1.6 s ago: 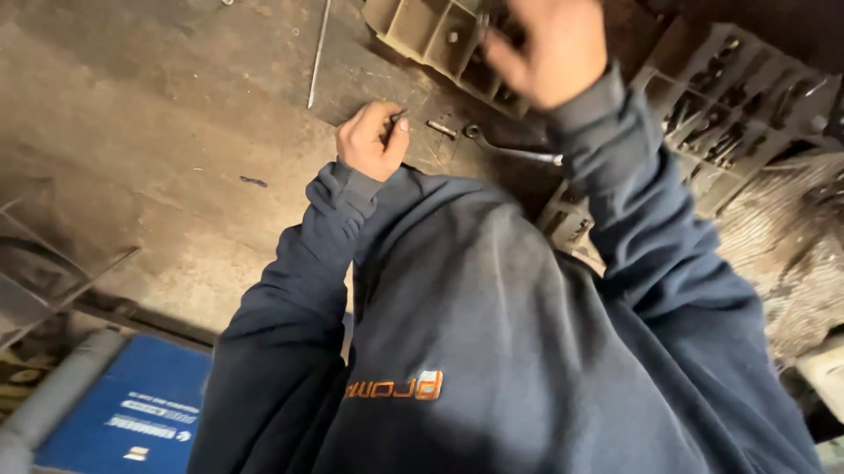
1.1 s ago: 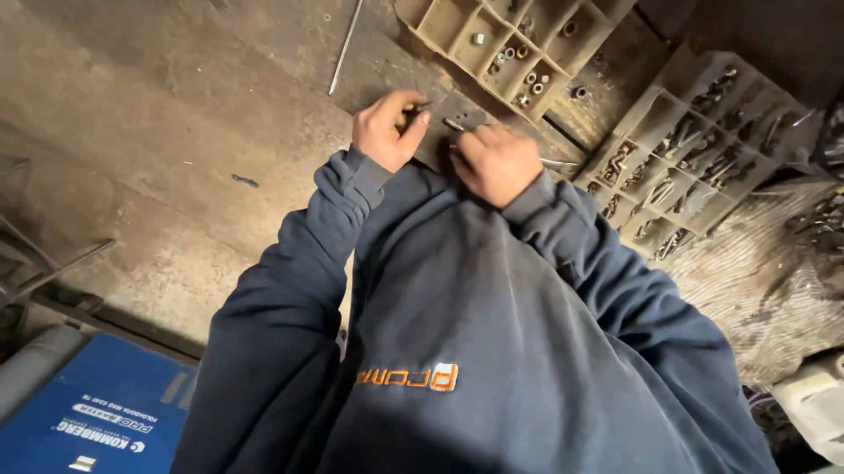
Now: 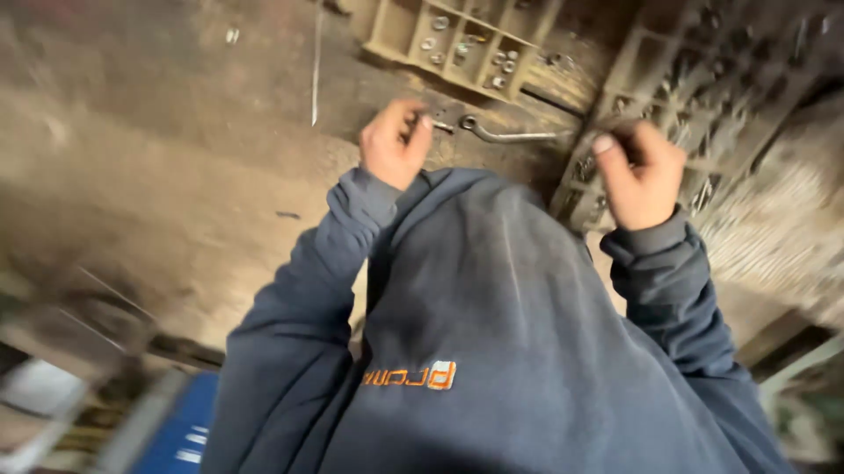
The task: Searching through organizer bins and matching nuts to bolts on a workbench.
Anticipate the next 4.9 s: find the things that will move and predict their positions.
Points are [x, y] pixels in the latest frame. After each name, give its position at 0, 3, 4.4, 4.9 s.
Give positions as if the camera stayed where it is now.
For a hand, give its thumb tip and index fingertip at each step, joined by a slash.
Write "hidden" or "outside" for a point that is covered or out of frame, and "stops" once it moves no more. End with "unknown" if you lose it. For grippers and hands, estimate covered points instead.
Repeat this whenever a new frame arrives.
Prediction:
left hand: [426, 115]/[420, 105] [553, 99]/[559, 88] [489, 176]/[491, 166] [503, 156]/[511, 143]
right hand: [597, 141]/[597, 130] [622, 219]/[623, 216] [640, 205]/[641, 203] unknown

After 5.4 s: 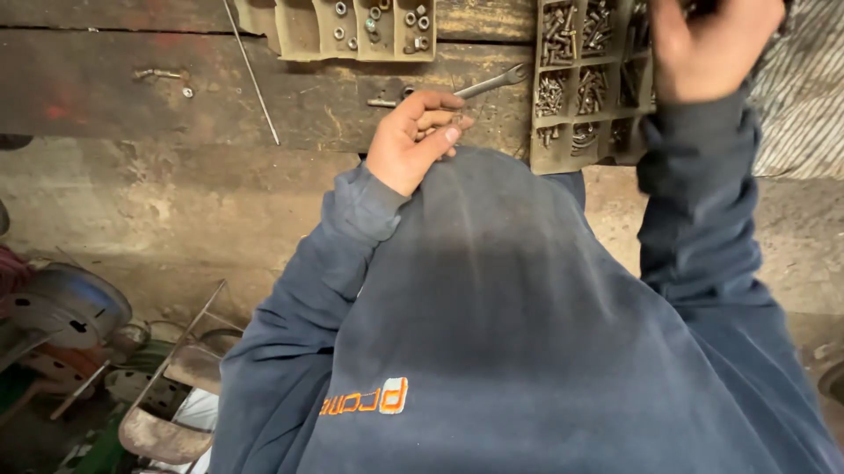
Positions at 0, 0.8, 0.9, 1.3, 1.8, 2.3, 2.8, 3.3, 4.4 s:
long hex-head bolt: hidden [518, 152] [518, 156] [517, 159] [512, 162] [512, 161] [505, 161] [504, 179] [495, 187]
small metal nut: [458, 120] [494, 145] [495, 153] [492, 157] [494, 160] [497, 162] hidden hidden [489, 170]
left hand: [454, 130]/[460, 106] [484, 156]/[497, 124] [486, 159]/[500, 133] [484, 162]/[497, 139] [487, 169]/[502, 145] [487, 170]/[503, 147] [487, 170]/[496, 143] [495, 167]/[494, 174] [478, 168]/[499, 193]
right hand: [665, 12]/outside [512, 172]/[549, 141] [513, 179]/[546, 144] [518, 175]/[538, 142] [535, 156]/[543, 184] [534, 147]/[545, 193] [533, 143]/[532, 198] [499, 210]/[526, 173] [605, 165]/[535, 180]

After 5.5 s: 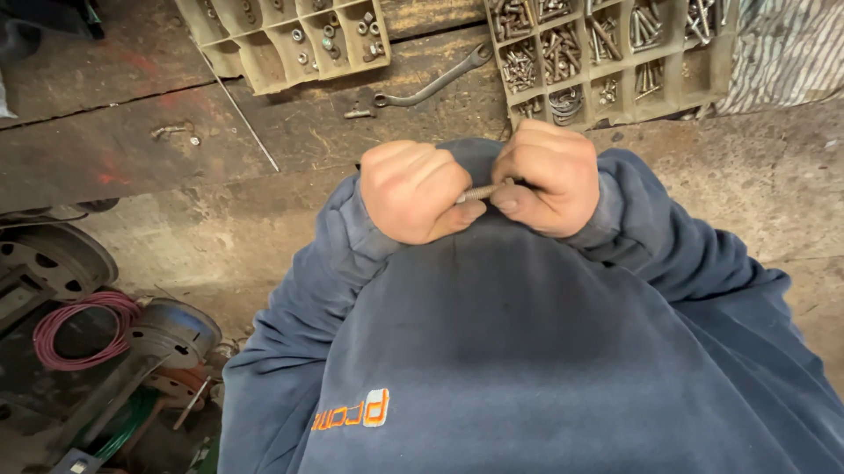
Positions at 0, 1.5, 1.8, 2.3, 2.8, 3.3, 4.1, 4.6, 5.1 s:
long hex-head bolt: [483, 192] [474, 161] [480, 164] [486, 169] [478, 172] [478, 156] [473, 147] [464, 165] hidden
left hand: [489, 207]/[448, 189] [467, 165]/[451, 166] [485, 188]/[456, 163] [489, 194]/[458, 169] [486, 191]/[455, 166] [468, 160]/[447, 156] [448, 139]/[437, 167] [439, 143]/[431, 181] [351, 100]/[336, 99]
right hand: [490, 191]/[505, 181] [490, 172]/[494, 143] [503, 154]/[506, 167] [499, 176]/[512, 156] [496, 163]/[506, 192] [494, 166]/[504, 145] [480, 163]/[482, 133] [471, 174]/[468, 150] [502, 97]/[502, 77]

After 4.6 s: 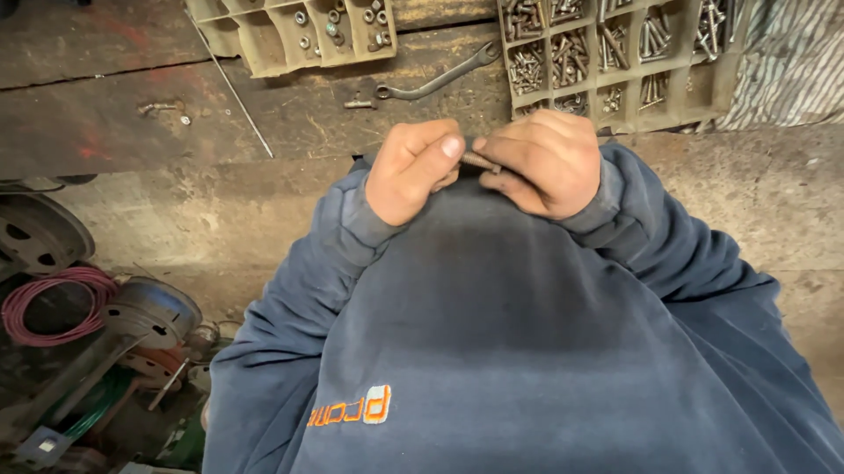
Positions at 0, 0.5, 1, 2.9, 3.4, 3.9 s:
long hex-head bolt: [479, 161] hidden hidden hidden outside outside
left hand: [456, 136]/[442, 174] [364, 84]/[348, 83] [308, 66]/[293, 59] unknown
right hand: [484, 170]/[485, 145] [521, 94]/[524, 73] [613, 10]/outside outside outside outside

